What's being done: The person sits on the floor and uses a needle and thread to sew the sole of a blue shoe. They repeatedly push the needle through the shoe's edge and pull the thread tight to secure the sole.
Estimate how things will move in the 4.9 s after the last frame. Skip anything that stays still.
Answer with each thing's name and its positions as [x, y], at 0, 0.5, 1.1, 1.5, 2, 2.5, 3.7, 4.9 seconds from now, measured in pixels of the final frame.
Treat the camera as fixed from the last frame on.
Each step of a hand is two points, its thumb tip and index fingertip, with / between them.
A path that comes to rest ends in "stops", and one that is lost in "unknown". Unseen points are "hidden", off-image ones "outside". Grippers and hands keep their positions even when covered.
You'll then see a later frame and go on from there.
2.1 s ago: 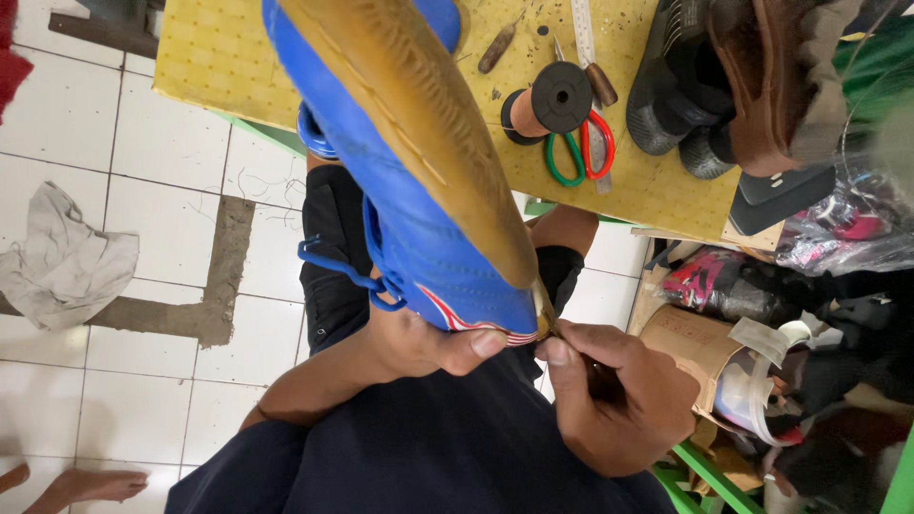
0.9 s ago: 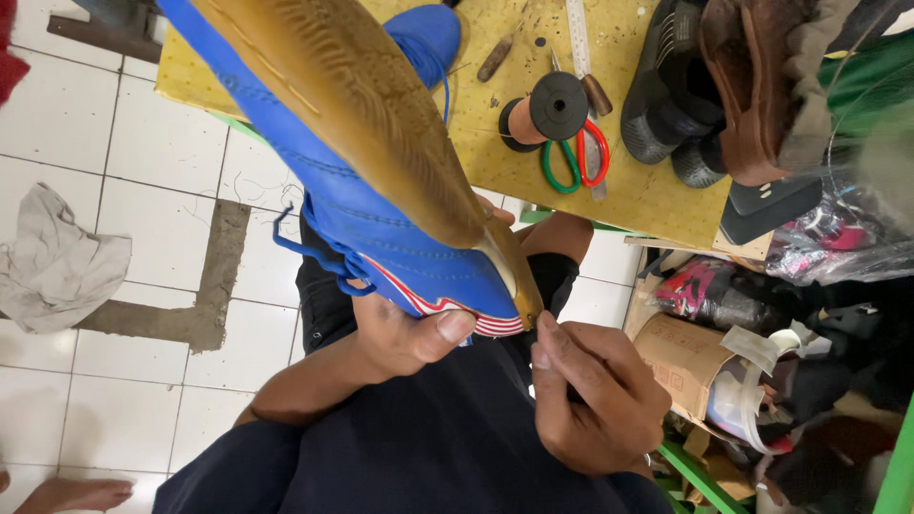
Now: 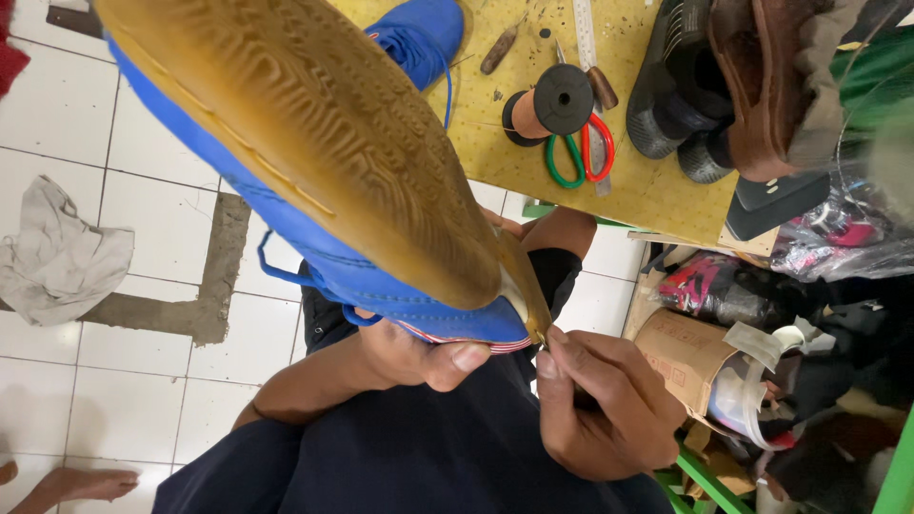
blue shoe with tan rubber sole: [357, 171] [420, 163] [375, 165] [376, 176] [380, 183] [366, 189] [411, 197] [451, 206]
small wooden-handled awl tool: [560, 364] [582, 354] [554, 360] [557, 371] [558, 379] [555, 384] [551, 386] [558, 393]
left hand: [498, 346]/[475, 360] [477, 325]/[481, 229] [484, 342]/[483, 235] [505, 350]/[491, 262] [490, 348]/[462, 270] [502, 363]/[506, 267] [502, 372]/[492, 292] [494, 393]/[465, 249]
right hand: [548, 351]/[557, 348] [568, 356]/[570, 328] [541, 341]/[546, 331] [542, 344]/[553, 344] [545, 345]/[558, 352] [539, 355]/[553, 358] [540, 366]/[547, 359] [552, 386]/[554, 369]

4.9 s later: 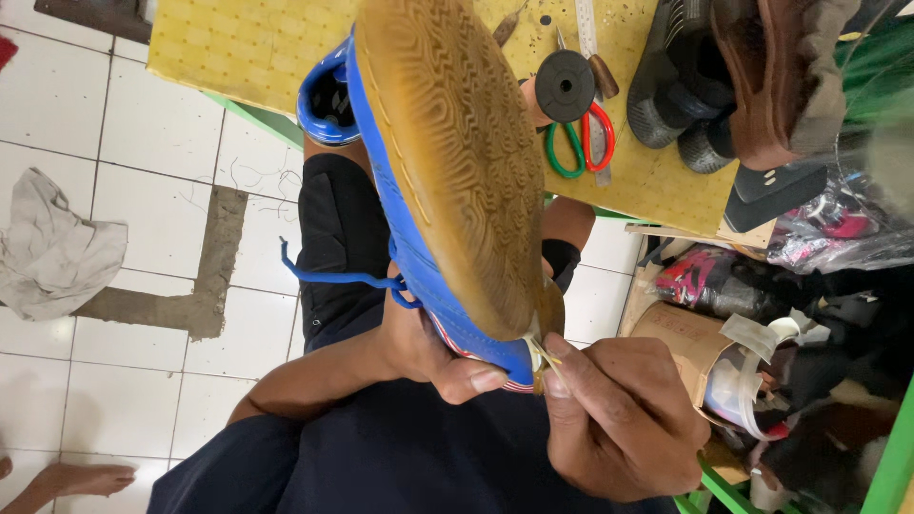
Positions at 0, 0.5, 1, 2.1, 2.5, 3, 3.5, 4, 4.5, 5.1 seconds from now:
blue shoe with tan rubber sole: [457, 193] [472, 201] [494, 216] [523, 236] [513, 217] [465, 284] [507, 248] [378, 138] [358, 131] [358, 137]
small wooden-handled awl tool: [566, 380] [564, 380] [567, 382] [575, 384] [611, 327] [637, 273] [661, 221] [492, 355] [495, 352] [501, 350]
left hand: [501, 381]/[471, 236] [496, 391]/[467, 247] [499, 387]/[508, 283] [504, 393]/[500, 269] [494, 335]/[507, 229] [454, 293]/[497, 255] [479, 294]/[494, 227] [320, 173]/[412, 144] [304, 173]/[404, 144] [308, 196]/[412, 157]
right hand: [559, 373]/[562, 356] [557, 375]/[565, 360] [563, 374]/[572, 362] [568, 374]/[583, 365] [602, 330]/[599, 306] [656, 228]/[623, 196] [596, 226]/[656, 163] [481, 339]/[472, 314] [485, 334]/[477, 319] [490, 331]/[491, 321]

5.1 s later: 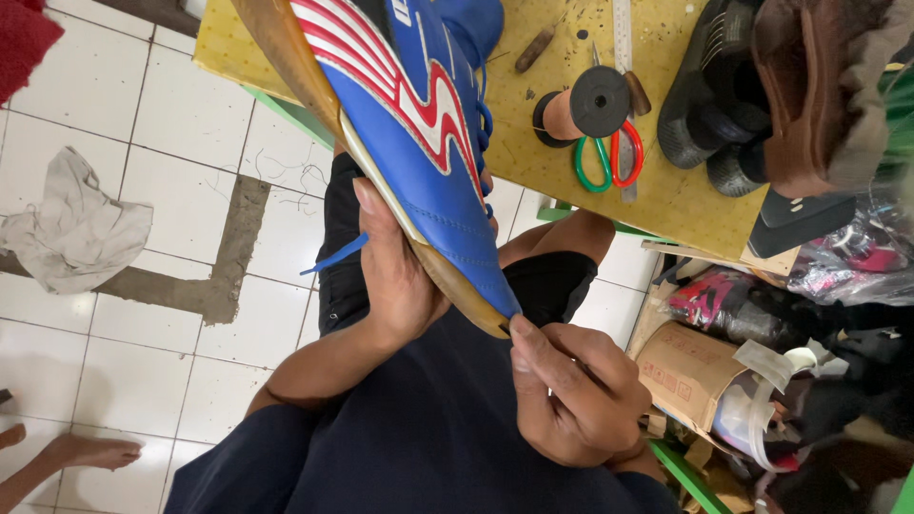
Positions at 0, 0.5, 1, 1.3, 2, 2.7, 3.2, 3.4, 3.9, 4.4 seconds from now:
blue shoe with tan rubber sole: [407, 143] [411, 149] [409, 151] [406, 151] [408, 154] [420, 153] [421, 156] stops
small wooden-handled awl tool: [531, 363] [533, 368] [534, 372] [535, 372] [540, 376] [547, 379] stops
left hand: [356, 198]/[455, 165] [368, 208]/[463, 173] [365, 217]/[453, 182] [370, 225]/[417, 188] [378, 239]/[426, 186] [395, 244]/[441, 214] [402, 257]/[431, 183] [403, 262]/[432, 188] [413, 276]/[422, 190] [422, 290]/[435, 200]
right hand: [521, 343]/[523, 333] [522, 348]/[536, 346] [526, 354]/[533, 350] [525, 354]/[538, 354] [530, 359]/[545, 363] [537, 360]/[552, 367] [537, 363]/[550, 365] [538, 368]/[553, 368] stops

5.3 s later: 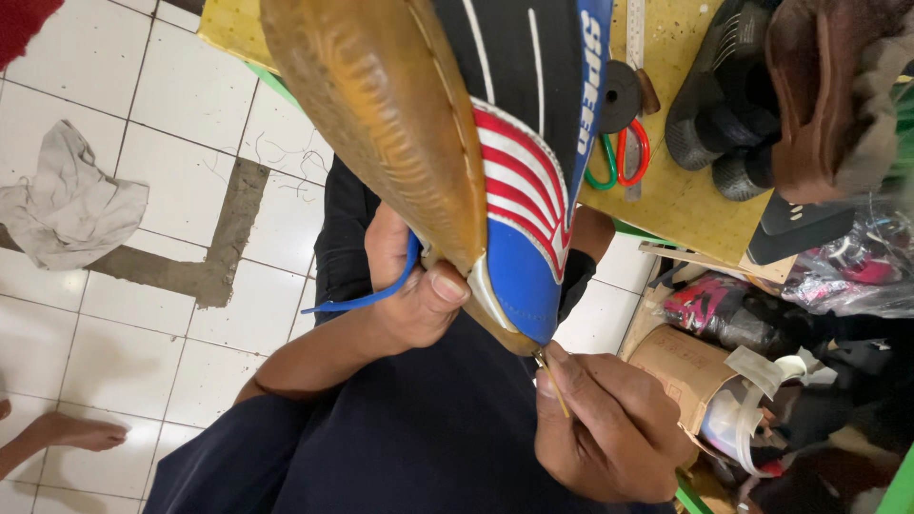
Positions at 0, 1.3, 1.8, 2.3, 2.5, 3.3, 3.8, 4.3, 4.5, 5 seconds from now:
blue shoe with tan rubber sole: [464, 143] [490, 160] [509, 160] [528, 163] [544, 164] [476, 134] [464, 128] [334, 70] [353, 74] [315, 73]
small wooden-handled awl tool: [554, 377] [553, 372] [557, 371] [562, 364] [563, 360] [650, 302] [594, 271] [543, 243] [522, 282] [511, 286]
left hand: [450, 291]/[461, 217] [465, 301]/[458, 239] [467, 300]/[463, 237] [466, 296]/[461, 263] [477, 297]/[474, 215] [432, 167]/[465, 107] [398, 205]/[424, 97] [387, 132]/[428, 78] [409, 144]/[447, 88] [377, 149]/[416, 87]
right hand: [547, 366]/[562, 368] [543, 365]/[553, 370] [552, 362]/[564, 362] [560, 351]/[564, 356] [559, 347]/[566, 353] [626, 300]/[620, 273] [584, 274]/[533, 282] [558, 264]/[531, 212] [518, 288]/[517, 255] [508, 286]/[504, 256]

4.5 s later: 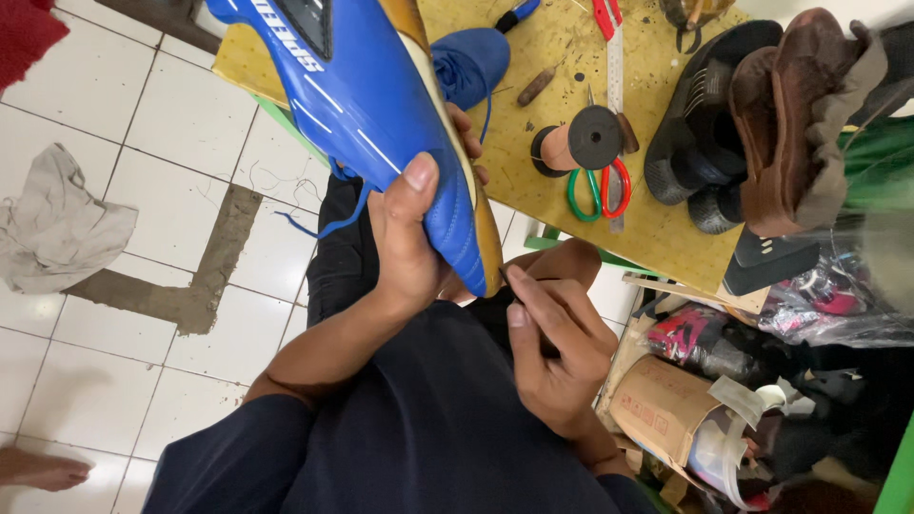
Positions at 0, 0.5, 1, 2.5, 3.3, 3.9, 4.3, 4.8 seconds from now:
blue shoe with tan rubber sole: [383, 114] [354, 113] [340, 118] [331, 149] [313, 158] [304, 167] [295, 180] [279, 193]
small wooden-handled awl tool: [523, 303] [512, 306] [508, 309] [511, 333] [513, 336] [515, 345] [516, 348] [519, 356]
left hand: [432, 175]/[461, 128] [406, 178]/[436, 126] [400, 191]/[425, 124] [411, 233]/[416, 134] [414, 245]/[420, 141] [417, 269]/[419, 158] [422, 285]/[424, 169] [416, 302]/[494, 274]
right hand: [519, 308]/[518, 277] [509, 306]/[506, 278] [506, 313]/[501, 285] [508, 322]/[510, 314] [509, 330]/[515, 315] [511, 338]/[514, 324] [510, 344]/[517, 330] [516, 350]/[518, 336]

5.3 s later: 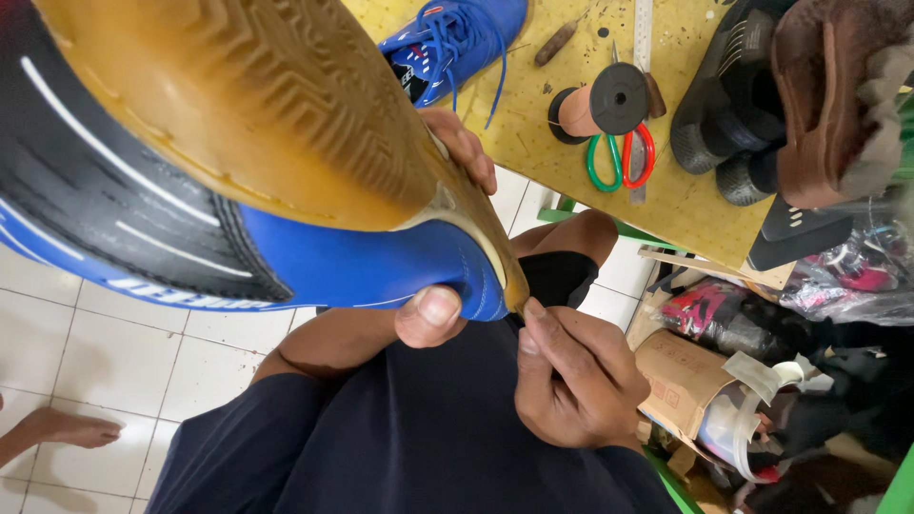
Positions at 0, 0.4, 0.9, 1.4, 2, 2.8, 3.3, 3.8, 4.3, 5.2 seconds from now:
blue shoe with tan rubber sole: [271, 164] [270, 183] [261, 239] [261, 311] [285, 340] [300, 327] [405, 207] [449, 150] [567, 228] [446, 127]
small wooden-handled awl tool: [537, 337] [543, 339] [544, 339] [548, 347] [548, 347] [559, 349] [635, 288] [621, 269] [685, 222] [535, 332]
left hand: [449, 308]/[507, 282] [475, 308]/[461, 163] [412, 189]/[468, 184] [397, 207]/[462, 216] [409, 222]/[441, 200] [413, 218]/[462, 206] [495, 324]/[518, 294] [416, 281]/[429, 239] [526, 306]/[549, 246] [353, 141]/[397, 65]
right hand: [533, 327]/[538, 319] [537, 332]/[544, 320] [540, 333]/[548, 324] [543, 339]/[550, 330] [544, 337]/[549, 326] [542, 331]/[547, 317] [640, 297]/[617, 278] [553, 255]/[603, 212] [651, 181]/[668, 147] [533, 331]/[523, 307]

